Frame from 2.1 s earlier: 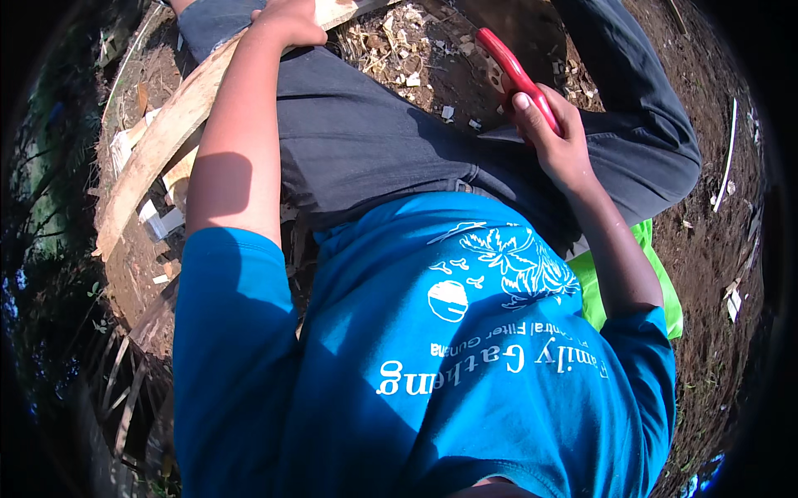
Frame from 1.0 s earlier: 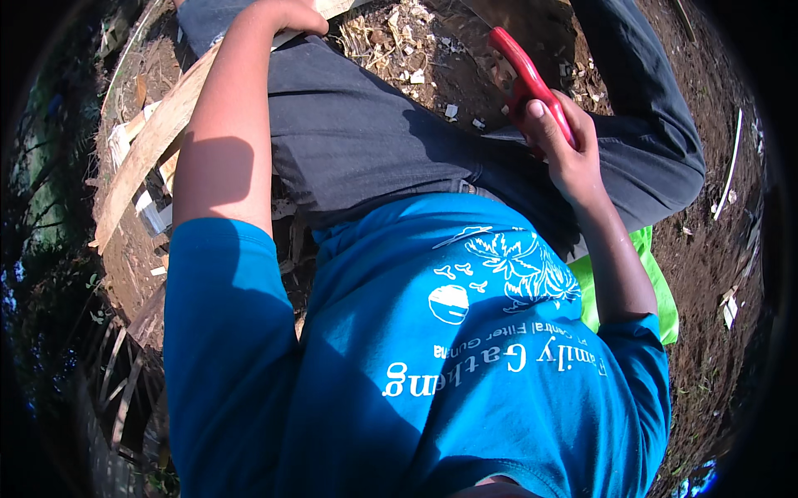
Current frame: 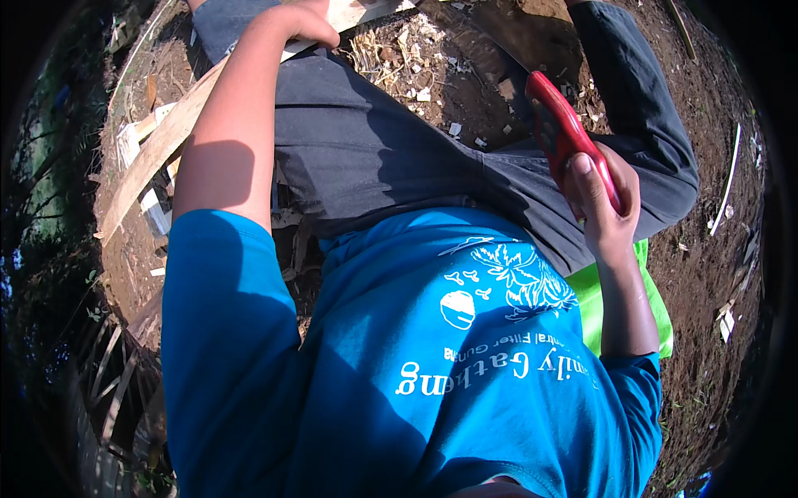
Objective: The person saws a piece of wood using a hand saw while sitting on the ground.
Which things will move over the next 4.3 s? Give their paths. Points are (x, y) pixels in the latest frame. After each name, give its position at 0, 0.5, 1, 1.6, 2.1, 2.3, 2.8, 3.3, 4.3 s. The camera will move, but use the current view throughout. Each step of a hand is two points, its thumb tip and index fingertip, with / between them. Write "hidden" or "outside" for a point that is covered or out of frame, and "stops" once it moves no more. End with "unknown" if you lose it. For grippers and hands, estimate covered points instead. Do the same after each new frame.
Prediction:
hand saw with red handle: (521, 75) (529, 80) (514, 59) (453, 7) outside outside (508, 50) outside outside
long pale wooden plank: (214, 80) (218, 75) (224, 74) (229, 69) (264, 52) stops
left hand: (332, 48)/(320, 0) (330, 49)/(323, 0) (332, 50)/(321, 6) (335, 44)/(329, 3) (326, 33)/outside (328, 18)/outside (330, 17)/(329, 11) (328, 21)/(326, 15) (332, 20)/(331, 18)
right hand: (574, 156)/(568, 177) (567, 153)/(561, 169) (554, 119)/(541, 132) (490, 51)/(496, 78) (466, 26)/(459, 31) (452, 30)/(455, 45) (545, 123)/(539, 143) (460, 19)/(465, 42) (486, 43)/(487, 61)

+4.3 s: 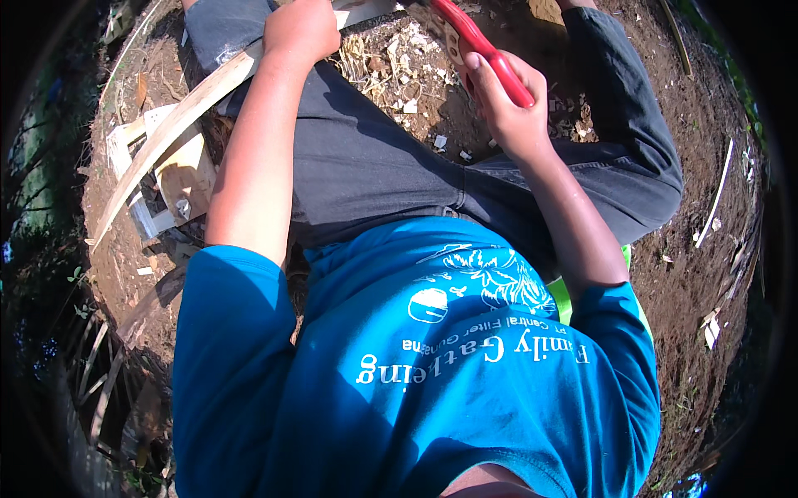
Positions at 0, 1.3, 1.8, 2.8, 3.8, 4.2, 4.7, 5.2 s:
hand saw with red handle: (434, 6) outside (473, 46) (464, 41) outside (498, 77) (485, 65) outside
right hand: (473, 64)/(473, 80) (446, 31)/(455, 55) (510, 107)/(509, 121) (499, 103)/(501, 118) (409, 8)/(423, 27) (528, 146)/(527, 153) (512, 133)/(513, 142) (436, 37)/(449, 61)

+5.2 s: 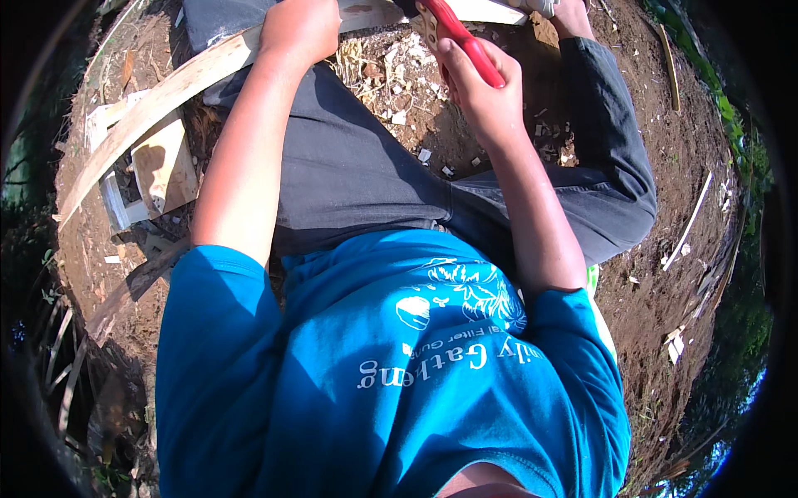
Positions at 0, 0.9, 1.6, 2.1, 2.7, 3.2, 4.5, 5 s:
hand saw with red handle: (426, 5) (504, 115) (488, 96) (495, 123) (488, 102) outside outside (458, 17)
long pale wooden plank: (243, 49) (241, 51) (242, 48) (240, 52) (237, 50) (242, 45) (233, 51) (253, 27)
left hand: (319, 25)/(323, 27) (327, 27)/(341, 24) (328, 25)/(333, 26) (321, 28)/(320, 22) (313, 25)/(318, 11) (318, 22)/(320, 15) (311, 25)/(315, 19) (341, 30)/(345, 25)
right hand: (444, 56)/(451, 81) (524, 187)/(520, 191) (507, 170)/(504, 168) (515, 196)/(510, 195) (508, 178)/(503, 181) (438, 63)/(442, 81) (416, 39)/(423, 58) (466, 64)/(459, 84)

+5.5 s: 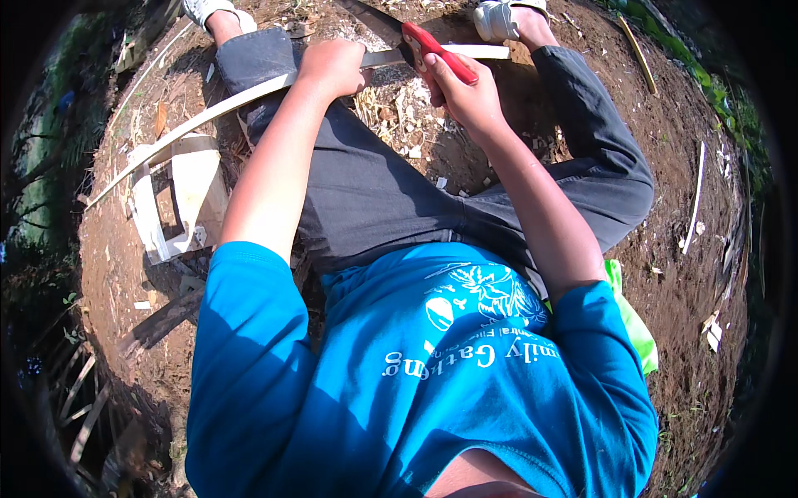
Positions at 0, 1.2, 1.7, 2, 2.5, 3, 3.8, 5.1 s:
hand saw with red handle: (401, 30) (399, 14) (415, 66) (410, 57) (379, 38) (434, 86) (401, 42) (409, 53)
long pale wooden plank: (281, 82) (281, 70) (287, 93) (262, 96) (260, 93) (252, 100) (249, 104) (256, 100)
left hand: (351, 73)/(349, 61) (372, 66)/(346, 51) (359, 91)/(350, 69) (351, 92)/(343, 65) (341, 73)/(330, 48) (345, 83)/(331, 57) (350, 79)/(338, 61) (355, 82)/(342, 56)
right hand: (423, 56)/(424, 71) (423, 32)/(428, 35) (436, 122)/(445, 129) (428, 109)/(432, 118) (404, 71)/(415, 83) (459, 149)/(469, 160) (427, 84)/(441, 100) (429, 112)/(444, 119)

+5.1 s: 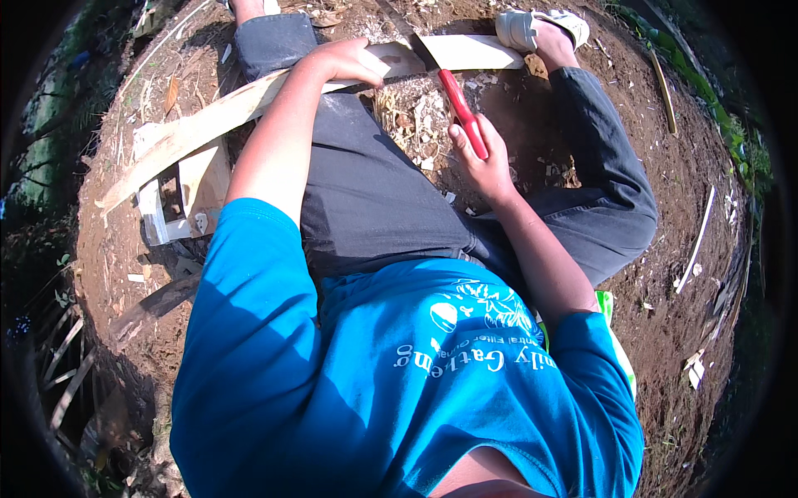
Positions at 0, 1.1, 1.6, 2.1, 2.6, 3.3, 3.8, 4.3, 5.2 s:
hand saw with red handle: (435, 65) (427, 51) (442, 73) (498, 130) (429, 57) (410, 19) (460, 67) (460, 86) (426, 60)
right hand: (448, 129)/(462, 136) (452, 97)/(463, 110) (451, 152)/(459, 142) (524, 203)/(527, 216) (453, 106)/(458, 124) (449, 54)/(449, 62) (498, 118)/(489, 140) (496, 142)/(495, 167) (445, 117)/(448, 128)

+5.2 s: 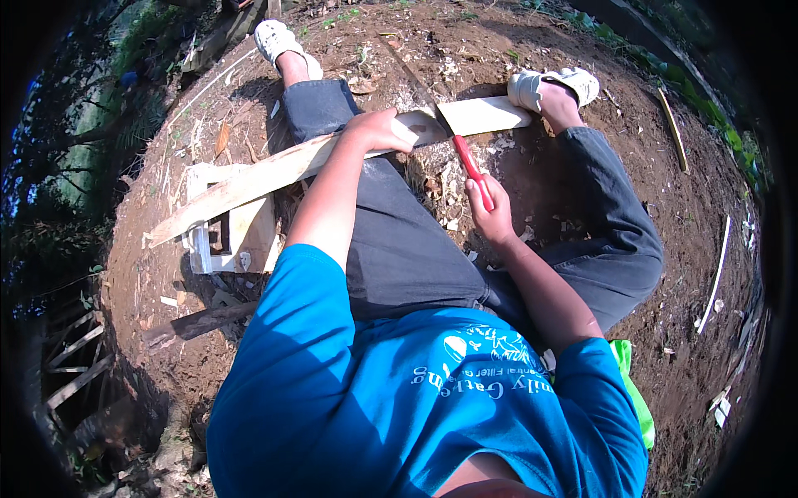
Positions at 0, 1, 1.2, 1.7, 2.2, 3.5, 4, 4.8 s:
hand saw with red handle: (449, 129) (455, 137) (456, 129) (446, 103) (457, 103) (450, 95) (462, 136) (472, 158)
long pale wooden plank: (323, 151) (320, 151) (333, 145) (323, 145) (318, 128) (336, 119) (353, 148) (323, 150)
left hand: (407, 152)/(393, 124) (407, 152)/(393, 127) (410, 149)/(393, 120) (392, 133)/(393, 129) (404, 119)/(392, 104) (412, 83)/(392, 91) (407, 139)/(413, 132) (407, 148)/(391, 118)
right hand: (466, 182)/(470, 192) (471, 188)/(474, 191) (471, 176)/(475, 183) (474, 140)/(478, 151) (470, 150)/(467, 156) (463, 151)/(462, 149) (494, 183)/(494, 186) (492, 211)/(497, 225)

